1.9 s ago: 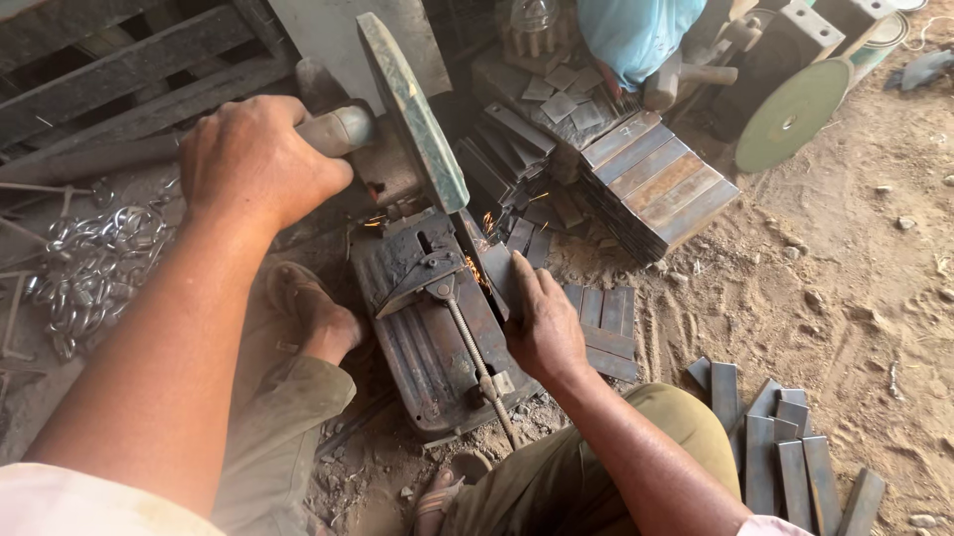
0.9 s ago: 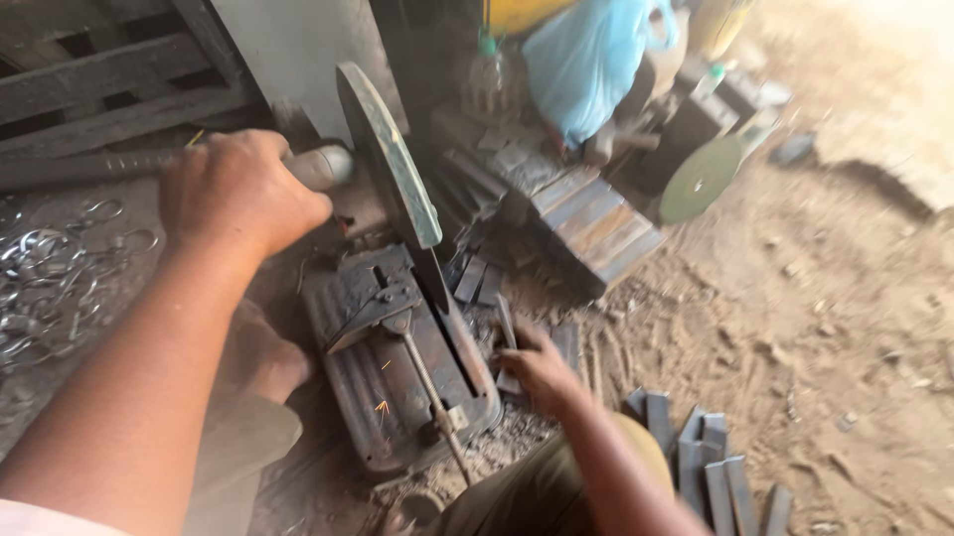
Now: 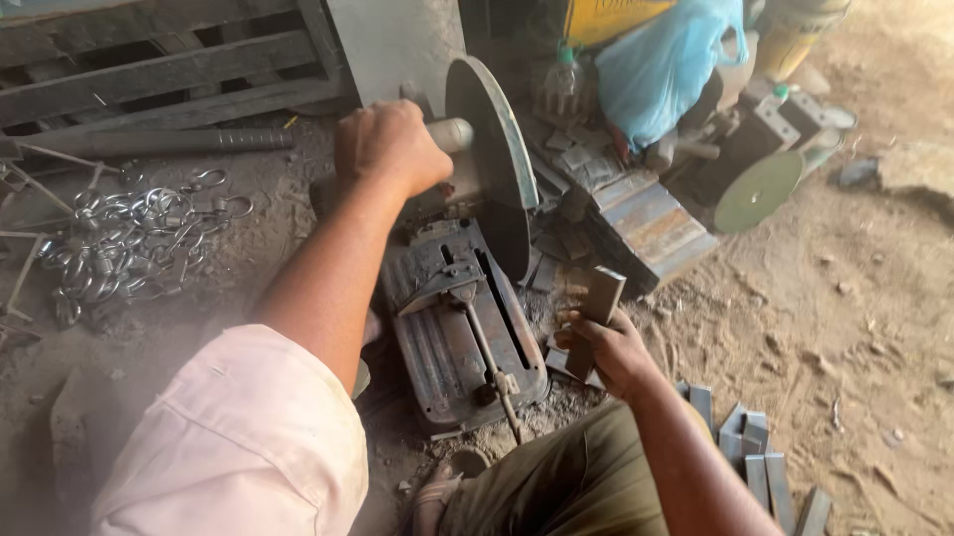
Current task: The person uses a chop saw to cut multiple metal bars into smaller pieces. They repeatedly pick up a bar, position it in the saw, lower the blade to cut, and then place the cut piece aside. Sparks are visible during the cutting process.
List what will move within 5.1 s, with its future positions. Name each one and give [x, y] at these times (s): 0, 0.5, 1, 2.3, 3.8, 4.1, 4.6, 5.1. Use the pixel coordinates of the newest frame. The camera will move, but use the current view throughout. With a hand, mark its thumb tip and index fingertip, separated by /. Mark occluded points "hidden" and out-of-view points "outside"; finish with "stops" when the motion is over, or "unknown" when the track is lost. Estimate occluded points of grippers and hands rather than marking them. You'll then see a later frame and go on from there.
chop saw arm with handle and green blade guard: [495, 137] [511, 149] [513, 149] [503, 144] [495, 153] [488, 147] [487, 149] [504, 156]
flat steel bar: [593, 322] [547, 304] [549, 295] [564, 276] [605, 232] [670, 294] [789, 434] [789, 434]
left hand: [415, 157]/[404, 152] [435, 143]/[411, 137] [427, 150]/[411, 125] [424, 155]/[407, 137] [419, 158]/[404, 135] [418, 154]/[397, 128] [415, 152]/[396, 114] [422, 157]/[406, 122]
right hand: [571, 321]/[562, 304] [535, 336]/[530, 282] [536, 322]/[529, 274] [521, 314]/[546, 279] [545, 265]/[538, 251] [666, 330]/[665, 309] [648, 341]/[668, 326] [578, 362]/[593, 352]

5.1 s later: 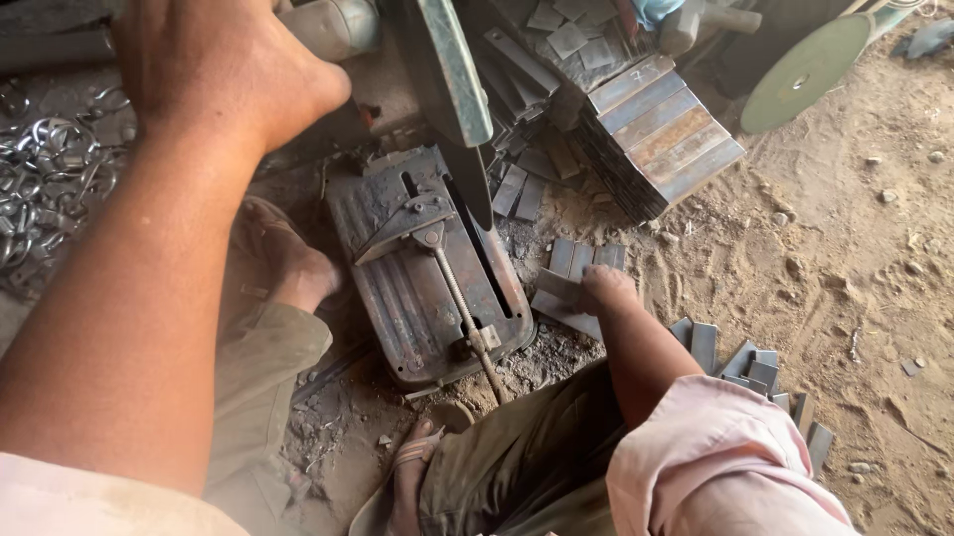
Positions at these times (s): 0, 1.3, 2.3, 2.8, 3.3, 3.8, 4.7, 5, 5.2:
chop saw arm with handle and green blade guard: [447, 63] [435, 33] [433, 33] [436, 40] [434, 45] [440, 47] [420, 23] stops
flat steel bar: [574, 292] [523, 244] [517, 232] [519, 221] [564, 168] [571, 175] [569, 295] [520, 251] [511, 236]
left hand: [319, 75]/[279, 16] [324, 62]/[289, 25] [320, 64]/[286, 25] [317, 65]/[286, 40] [318, 68]/[282, 39] [308, 54]/[282, 34] [324, 48]/[261, 27] [314, 50]/[280, 27] [323, 60]/[281, 33]
right hand: [574, 300]/[592, 287] [505, 271]/[499, 215] [492, 259]/[502, 202] [495, 252]/[515, 205] [524, 169]/[503, 169] [520, 189]/[503, 182] [536, 280]/[525, 256] [509, 277]/[490, 212] [510, 279]/[489, 217]

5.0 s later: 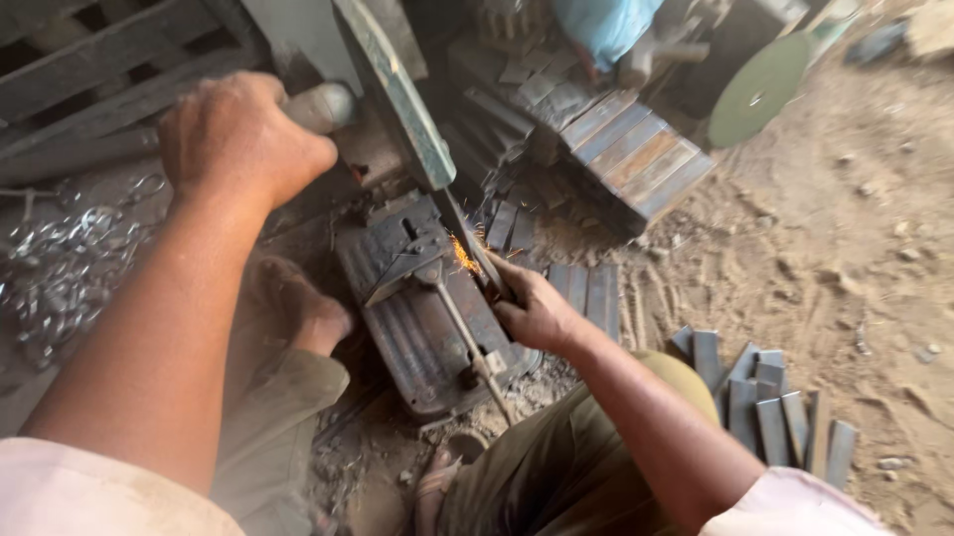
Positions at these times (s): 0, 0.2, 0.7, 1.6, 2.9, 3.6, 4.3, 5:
chop saw arm with handle and green blade guard: [400, 97] [396, 99] [396, 100] [402, 111] [383, 108] [423, 118] stops
flat steel bar: [493, 274] [487, 262] [495, 254] [503, 248] [761, 430] hidden hidden [774, 435]
flat steel bar: [584, 324] [584, 324] [584, 324] [584, 324] [584, 324] [545, 315] [529, 307] [457, 322]
left hand: [309, 134]/[283, 120] [317, 140]/[284, 124] [316, 143]/[287, 125] [318, 145]/[295, 123] [314, 133]/[282, 106] [333, 130]/[292, 136] [316, 137]/[289, 118] [320, 138]/[293, 113]
right hand: [496, 302]/[474, 247] [499, 304]/[475, 252] [483, 294]/[498, 251] [511, 275]/[498, 226] [744, 389]/[797, 370] [569, 362]/[579, 337] [553, 292]/[556, 287] [508, 309]/[486, 249]

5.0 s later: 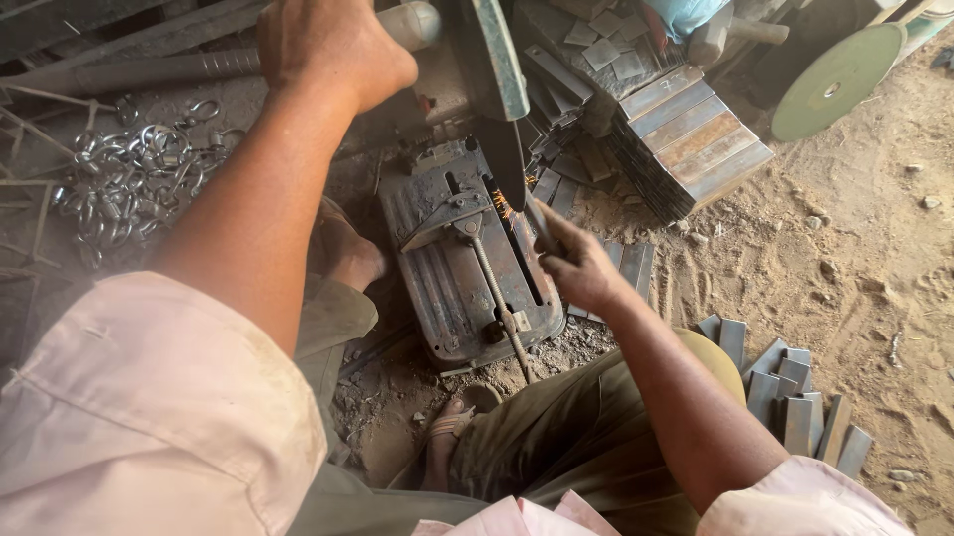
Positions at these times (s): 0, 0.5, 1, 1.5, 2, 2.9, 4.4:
chop saw arm with handle and green blade guard: [496, 48] [461, 28] [468, 33] [472, 33] [474, 36] [480, 43] [474, 24]
flat steel bar: [540, 226] [526, 223] [528, 207] [530, 206] [531, 215] [570, 159] [530, 218]
left hand: [386, 54]/[361, 25] [377, 59]/[345, 32] [371, 65]/[342, 36] [375, 64]/[348, 41] [376, 64]/[353, 28] [379, 52]/[358, 33] [382, 47]/[355, 26]
right hand: [544, 261]/[530, 198] [524, 248]/[522, 188] [534, 239]/[549, 204] [528, 242]/[545, 205] [527, 243]/[531, 223] [555, 173]/[516, 156] [541, 262]/[522, 188]

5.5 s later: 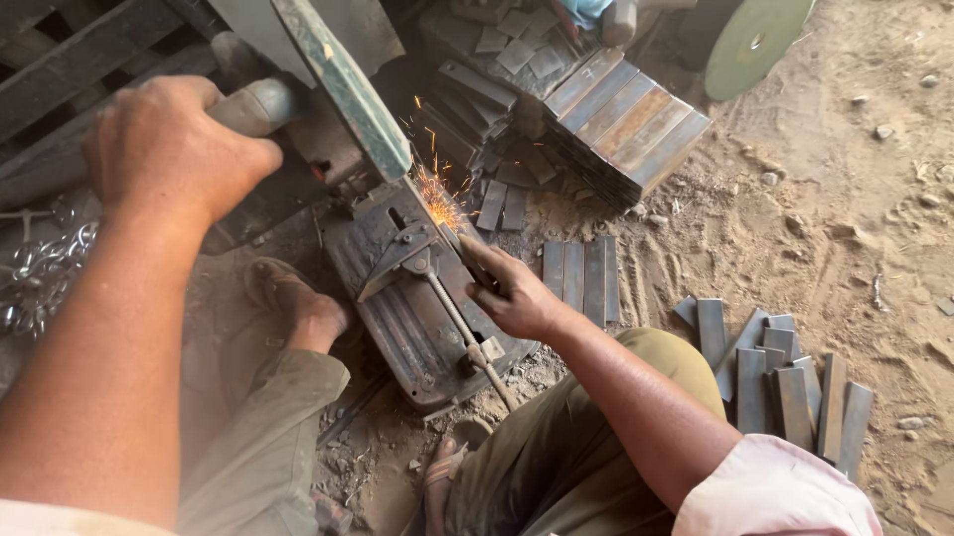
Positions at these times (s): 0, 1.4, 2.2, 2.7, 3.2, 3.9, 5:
chop saw arm with handle and green blade guard: [346, 89] [357, 96] [366, 79] [350, 96] [358, 101] [341, 84] [346, 90]
flat steel bar: [474, 261] [502, 203] [829, 435] hidden hidden [757, 412] [757, 412]
flat steel bar: [593, 281] [593, 281] [593, 281] [593, 281] [599, 279] [466, 277] [470, 255]
left hand: [259, 144]/[229, 119] [254, 134]/[229, 127] [271, 137]/[221, 103] [246, 153]/[206, 124] [266, 143]/[234, 131] [247, 144]/[218, 138] [252, 149]/[219, 117]
right hand: [469, 285]/[459, 231] [507, 229]/[466, 207] [798, 389]/[842, 366] [628, 250]/[651, 237] [608, 288]/[616, 290] [493, 310]/[463, 236] [470, 293]/[471, 243]

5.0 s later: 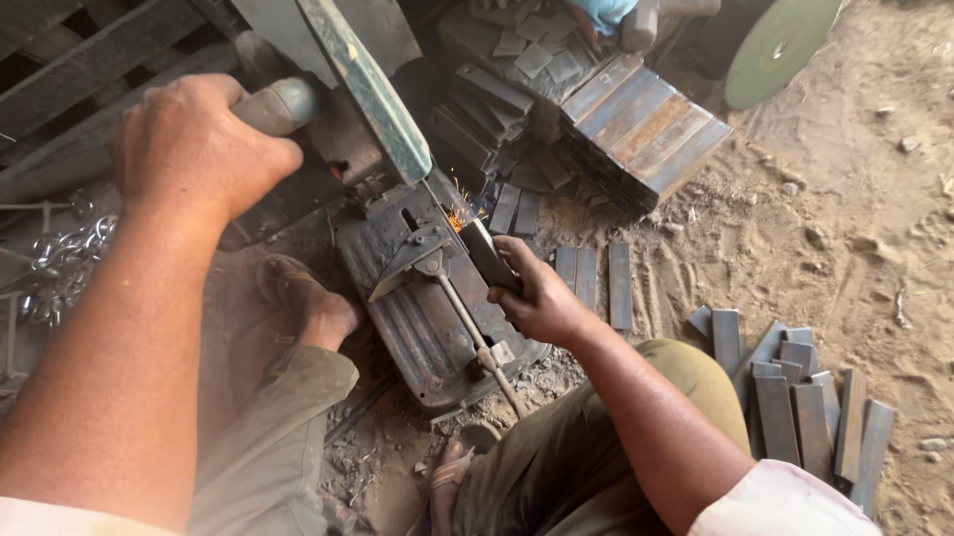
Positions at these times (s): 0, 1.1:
flat steel bar: [489, 256] [507, 182]
right hand: [484, 295]/[486, 245] [503, 205]/[462, 185]

